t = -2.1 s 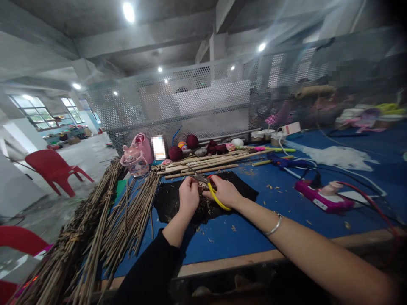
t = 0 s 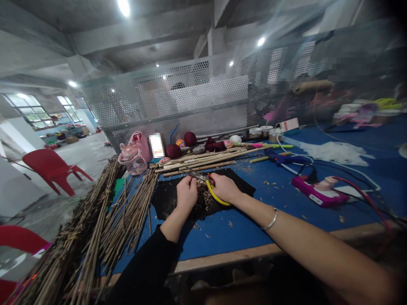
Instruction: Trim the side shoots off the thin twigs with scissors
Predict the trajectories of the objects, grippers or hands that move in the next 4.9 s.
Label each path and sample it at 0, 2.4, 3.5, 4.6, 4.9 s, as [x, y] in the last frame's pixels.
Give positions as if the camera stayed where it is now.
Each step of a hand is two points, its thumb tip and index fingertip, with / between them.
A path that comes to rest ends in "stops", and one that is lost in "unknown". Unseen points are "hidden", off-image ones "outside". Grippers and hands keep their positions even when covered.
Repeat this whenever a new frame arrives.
scissors with yellow and red handles: [208, 183] hidden [244, 157] [220, 171] [228, 165]
thin brown twig: [193, 175] [200, 190] [191, 177] [177, 188] [168, 187]
thin brown twig: hidden hidden [240, 151] [201, 168] [216, 165]
left hand: [195, 178]/[199, 182] [201, 192]/[204, 193] [191, 169]/[193, 177] [193, 170]/[195, 173] [175, 171]/[178, 172]

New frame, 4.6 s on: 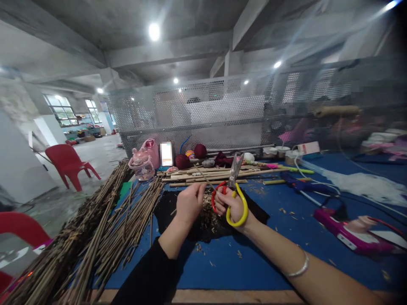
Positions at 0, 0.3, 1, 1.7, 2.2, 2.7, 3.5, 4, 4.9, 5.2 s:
scissors with yellow and red handles: [231, 191] [240, 185] [226, 192] [223, 193] [222, 197] [222, 199] stops
thin brown twig: [183, 202] [174, 198] [171, 211] stops
thin brown twig: [211, 184] [228, 183] [211, 196] [214, 204] stops
left hand: [202, 185]/[203, 188] [184, 183]/[185, 184] [205, 186]/[209, 186] [214, 197]/[214, 197] [218, 204]/[217, 205] [218, 203]/[219, 204] [217, 202]/[218, 203] [216, 201]/[217, 200] stops
right hand: [217, 192]/[223, 195] [226, 185]/[232, 190] [214, 194]/[216, 199] [215, 198]/[219, 194] [215, 211]/[216, 196] [214, 210]/[222, 206] [215, 214]/[218, 199] [214, 209]/[221, 204] [214, 212]/[219, 201] [211, 211]/[219, 204]

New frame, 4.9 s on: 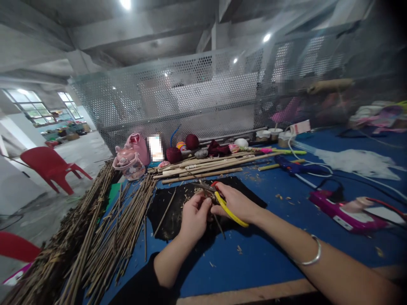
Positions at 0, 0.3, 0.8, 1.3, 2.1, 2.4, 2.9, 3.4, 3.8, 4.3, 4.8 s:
left hand: [211, 199]/[213, 198] [211, 199]/[213, 196] [208, 198]/[210, 194] [208, 199]/[211, 209] [207, 196]/[211, 197] [206, 195]/[209, 205] [207, 196]/[209, 206] [207, 198]/[211, 195] [206, 196]/[211, 205] [208, 196]/[214, 203] [209, 197]/[211, 199]
right hand: [210, 210]/[214, 195] [207, 209]/[215, 199] [209, 200]/[217, 201] [209, 210]/[214, 192] [207, 203]/[216, 199] [209, 207]/[214, 191] [207, 209]/[214, 196] [207, 204]/[216, 201] [210, 209]/[213, 195] [207, 209]/[212, 197] [206, 207]/[213, 199]

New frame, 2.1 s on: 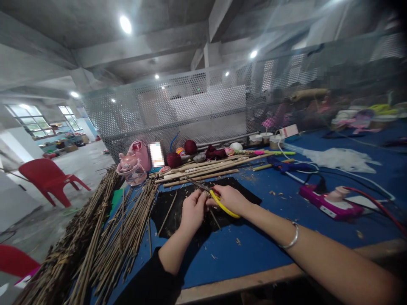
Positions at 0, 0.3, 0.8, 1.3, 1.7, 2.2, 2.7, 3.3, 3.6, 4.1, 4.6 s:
left hand: [207, 194]/[210, 195] [205, 193]/[208, 203] [206, 194]/[209, 204] [206, 196]/[210, 193] [205, 194]/[210, 203] [208, 194]/[213, 201] [208, 194]/[210, 197] [206, 194]/[211, 199] [208, 195]/[212, 202] [207, 195]/[211, 192] [208, 196]/[213, 201]

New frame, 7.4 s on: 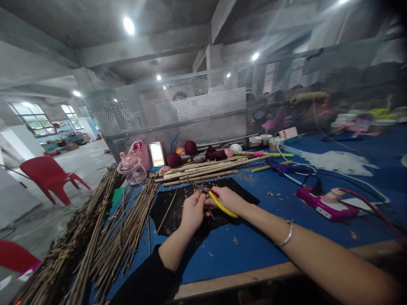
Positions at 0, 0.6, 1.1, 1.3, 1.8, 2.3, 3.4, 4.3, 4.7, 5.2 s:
left hand: [207, 195]/[211, 197] [207, 194]/[212, 201] [206, 193]/[210, 201] [206, 193]/[211, 201] [206, 192]/[209, 201] [205, 193]/[209, 198] [204, 194]/[208, 200] [205, 194]/[211, 205] [205, 192]/[207, 203] [207, 195]/[208, 198]
right hand: [206, 202]/[214, 201] [207, 207]/[211, 196] [207, 205]/[214, 201] [208, 204]/[215, 201] [208, 203]/[214, 203] [209, 203]/[214, 200] [206, 205]/[214, 202] [207, 213]/[211, 198] [206, 206]/[214, 200] [209, 202]/[216, 201]

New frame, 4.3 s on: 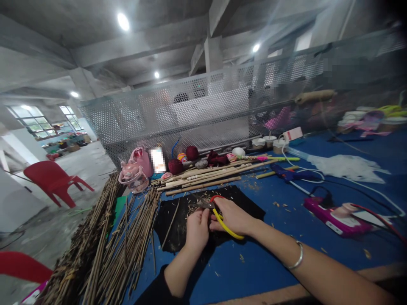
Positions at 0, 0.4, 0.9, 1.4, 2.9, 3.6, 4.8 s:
left hand: [209, 208]/[215, 220] [208, 207]/[211, 217] [212, 209]/[212, 212] [211, 208]/[211, 209] [208, 207]/[213, 207] [207, 208]/[215, 216] [211, 210]/[216, 213]
right hand: [211, 227]/[215, 210] [210, 220]/[218, 212] [213, 215]/[220, 213] [213, 219]/[216, 208] [211, 217]/[218, 213] [213, 224]/[216, 209] [214, 215]/[222, 213]

